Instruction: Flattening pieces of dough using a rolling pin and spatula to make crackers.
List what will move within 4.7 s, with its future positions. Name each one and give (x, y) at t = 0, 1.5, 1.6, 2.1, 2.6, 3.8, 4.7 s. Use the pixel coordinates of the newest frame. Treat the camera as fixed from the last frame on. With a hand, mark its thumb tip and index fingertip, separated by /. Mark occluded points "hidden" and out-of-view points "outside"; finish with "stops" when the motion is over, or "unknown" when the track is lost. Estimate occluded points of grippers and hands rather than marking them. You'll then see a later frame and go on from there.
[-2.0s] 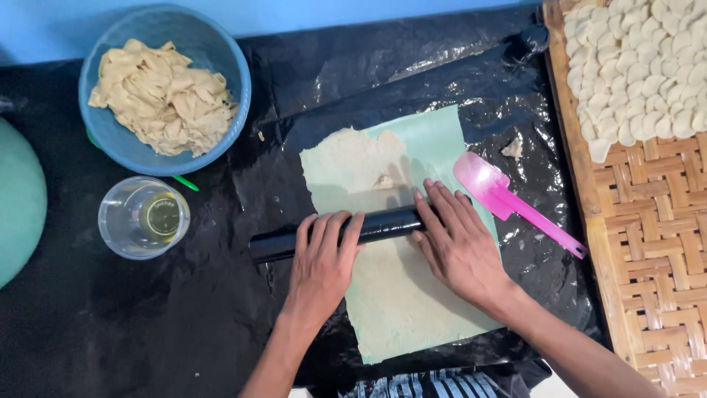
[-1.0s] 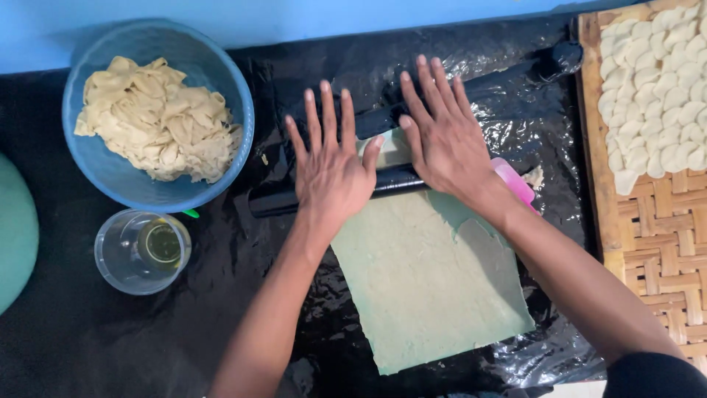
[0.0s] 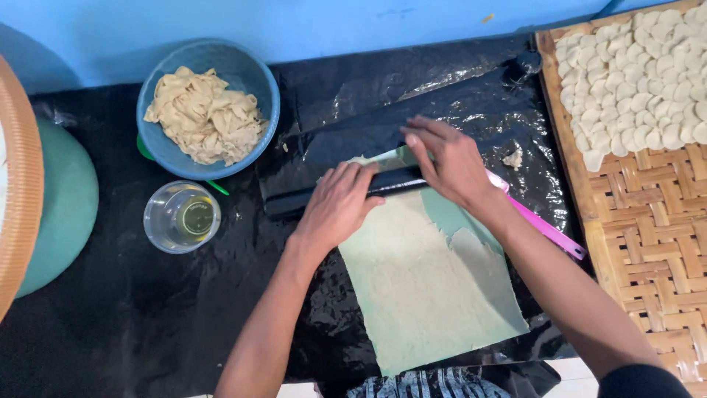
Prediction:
black rolling pin: (369, 186) (368, 158) (369, 165) (371, 175) (369, 181) (366, 150) (362, 146)
green mat with flattened dough sheet: (422, 261) (427, 224) (421, 237) (421, 260) (416, 240) (416, 245) (415, 235)
left hand: (383, 206)/(376, 168) (378, 109)/(338, 73) (378, 118)/(341, 78) (383, 189)/(372, 156) (388, 192)/(367, 155) (380, 162)/(370, 129) (371, 116)/(347, 86)
right hand: (411, 140)/(405, 129) (400, 103)/(409, 106) (401, 118)/(413, 123) (421, 121)/(427, 131) (417, 176)/(425, 136) (412, 60)/(418, 49) (395, 106)/(397, 70)

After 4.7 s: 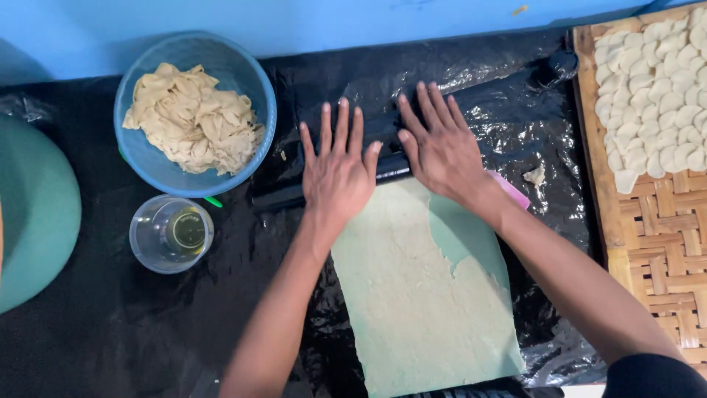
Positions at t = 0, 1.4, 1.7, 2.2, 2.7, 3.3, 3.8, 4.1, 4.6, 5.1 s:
black rolling pin: (367, 172) (348, 141) (346, 141) (336, 140) stops
pink spatula: (516, 196) (516, 196) (529, 216) (503, 178) (461, 122) (439, 124) (427, 130) (436, 129) (423, 144) (426, 136)
torn strip of dough: hidden (391, 134) (387, 132) (382, 123) stops
left hand: (377, 141)/(353, 105) (341, 149)/(322, 131) (325, 162)/(305, 138) (317, 151)/(300, 140) (318, 153)/(301, 142) (318, 151)/(301, 140) (319, 150)/(301, 139) (319, 150)/(301, 138) (320, 150)/(302, 138) (325, 158)/(301, 134)
right hand: (405, 131)/(409, 92) (479, 150)/(483, 124) (545, 251)/(563, 236) (544, 221)/(532, 181) (494, 134)/(461, 110) (472, 138)/(432, 117) (448, 137)/(417, 126) (457, 145)/(427, 126) (438, 157)/(415, 141) (456, 151)/(436, 134)

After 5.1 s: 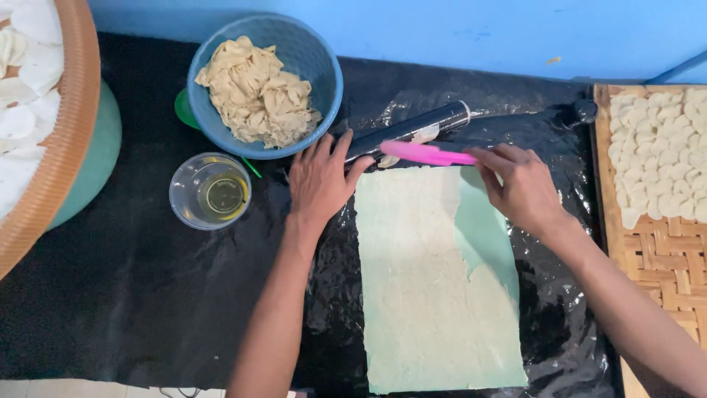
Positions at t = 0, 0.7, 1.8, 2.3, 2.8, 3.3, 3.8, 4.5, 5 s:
black rolling pin: (381, 142) (457, 177) (469, 224) (466, 227) (448, 203) (413, 207) (404, 210) (414, 221) (385, 217)
pink spatula: (451, 158) (560, 196) (551, 269) (556, 257) (556, 269) (518, 275) (526, 279) (588, 233) (547, 263)
small lump of dough: (549, 210) (549, 210) (549, 210) (549, 210) (549, 210) (549, 210) (549, 210) (549, 210) (503, 233)
torn strip of dough: (423, 135) (485, 164) (490, 225) (494, 233) (478, 248) (467, 244) stops
left hand: (367, 157)/(348, 132) (414, 211)/(394, 171) (433, 254)/(426, 219) (430, 257)/(424, 220) (417, 244)/(404, 209) (384, 261)/(369, 229) (376, 261)/(361, 233) (385, 256)/(374, 221) (353, 262)/(334, 233)
right hand: (485, 171)/(469, 153) (575, 231)/(575, 220) (588, 303)/(580, 273) (586, 290)/(582, 257) (581, 295)/(576, 268) (544, 297)/(536, 270) (554, 298)/(552, 279) (606, 269)/(608, 251) (572, 288)/(569, 278)

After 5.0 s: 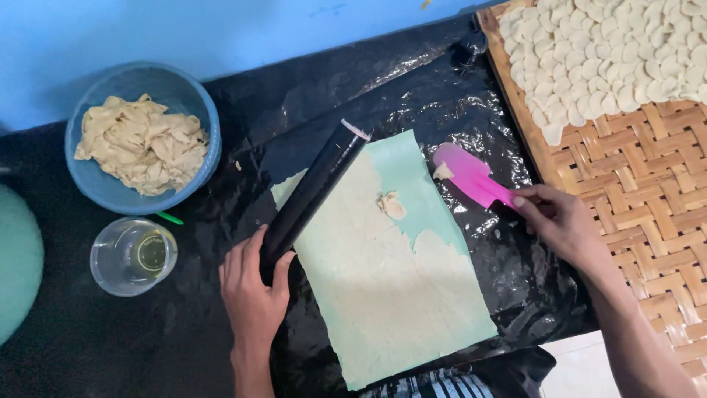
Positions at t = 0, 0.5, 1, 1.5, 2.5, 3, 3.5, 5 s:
black rolling pin: (309, 199) (311, 201) (321, 203) (323, 204) (371, 231) (369, 232) (386, 250) (397, 279)
pink spatula: (489, 188) (463, 214) (458, 231) (465, 232) (506, 158) (491, 167) stops
small lump of dough: (443, 171) (407, 206) (401, 215) (401, 215) hidden hidden hidden hidden
left hand: (290, 253)/(264, 231) (290, 254)/(265, 229) (300, 254)/(276, 228) (302, 255)/(278, 229) (348, 259)/(337, 224) (357, 256)/(353, 218) (367, 303)/(374, 261) (385, 304)/(376, 275)
right hand: (519, 204)/(517, 194) (501, 230)/(498, 212) (497, 250)/(496, 232) (502, 248)/(502, 236) (527, 185)/(530, 157) (413, 196)/(410, 157) (437, 250)/(438, 208) (450, 289)/(450, 252)

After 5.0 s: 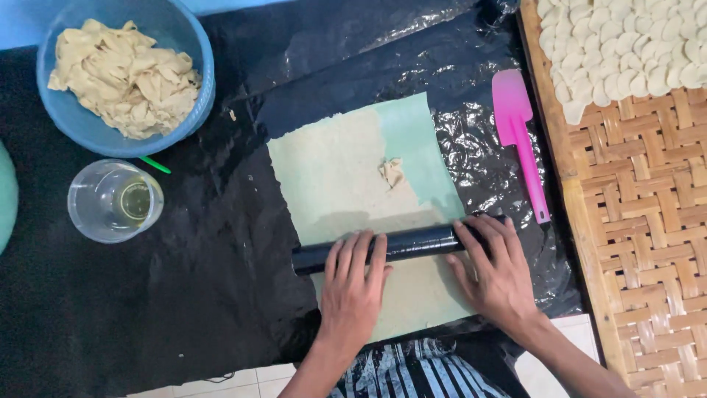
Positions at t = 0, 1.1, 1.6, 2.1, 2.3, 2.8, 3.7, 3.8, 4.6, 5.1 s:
black rolling pin: (400, 244) (394, 221) (402, 244) (387, 201) (389, 222) (391, 203) (387, 201) (384, 193) (384, 189) (382, 168)
left hand: (386, 268)/(380, 239) (403, 215)/(369, 172) (391, 260)/(382, 230) (394, 216)/(365, 169) (394, 251)/(374, 209) (397, 206)/(366, 161) (390, 210)/(359, 170) (386, 188)/(350, 149) (391, 182)/(355, 139) (390, 149)/(353, 102)
right hand: (452, 258)/(458, 221) (437, 209)/(451, 163) (442, 261)/(456, 211) (437, 177)/(449, 130) (439, 223)/(457, 176) (437, 181)/(452, 133) (422, 195)/(431, 148) (417, 172)/(428, 126) (418, 165)/(433, 117) (409, 132)/(413, 94)

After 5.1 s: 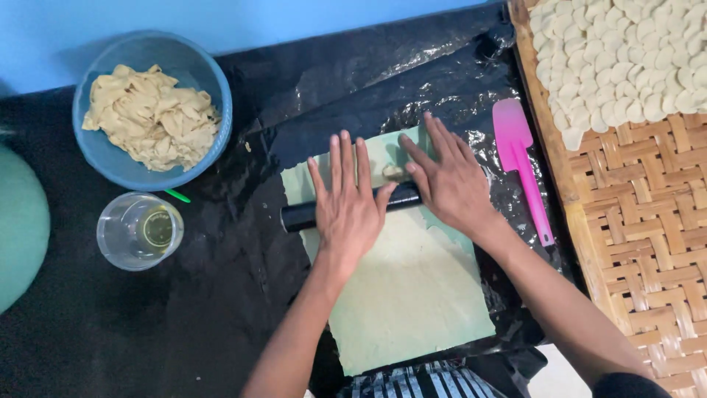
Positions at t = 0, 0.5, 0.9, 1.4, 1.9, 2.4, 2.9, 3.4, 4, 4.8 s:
black rolling pin: (384, 199) (381, 193) (377, 165) (381, 180) (373, 136) (369, 105) (348, 112) (348, 110) (349, 110) (356, 120)
pink spatula: (524, 166) (524, 166) (524, 166) (524, 166) (524, 166) (524, 166) (508, 178) (483, 230) (449, 237) (533, 182)
left hand: (392, 181)/(356, 138) (386, 213)/(368, 176) (387, 139)/(357, 100) (398, 179)/(363, 137) (383, 84)/(351, 48) (351, 107)/(344, 89) (339, 99)/(333, 94) (338, 97)/(332, 92) (339, 97)/(333, 91) (349, 149)/(330, 111)
right hand: (410, 165)/(412, 130) (415, 192)/(417, 162) (402, 126)/(407, 84) (408, 162)/(412, 116) (402, 63)/(409, 46) (451, 99)/(462, 87) (509, 202)/(521, 197) (503, 240)/(496, 229) (478, 269)/(468, 232) (542, 208)/(545, 181)

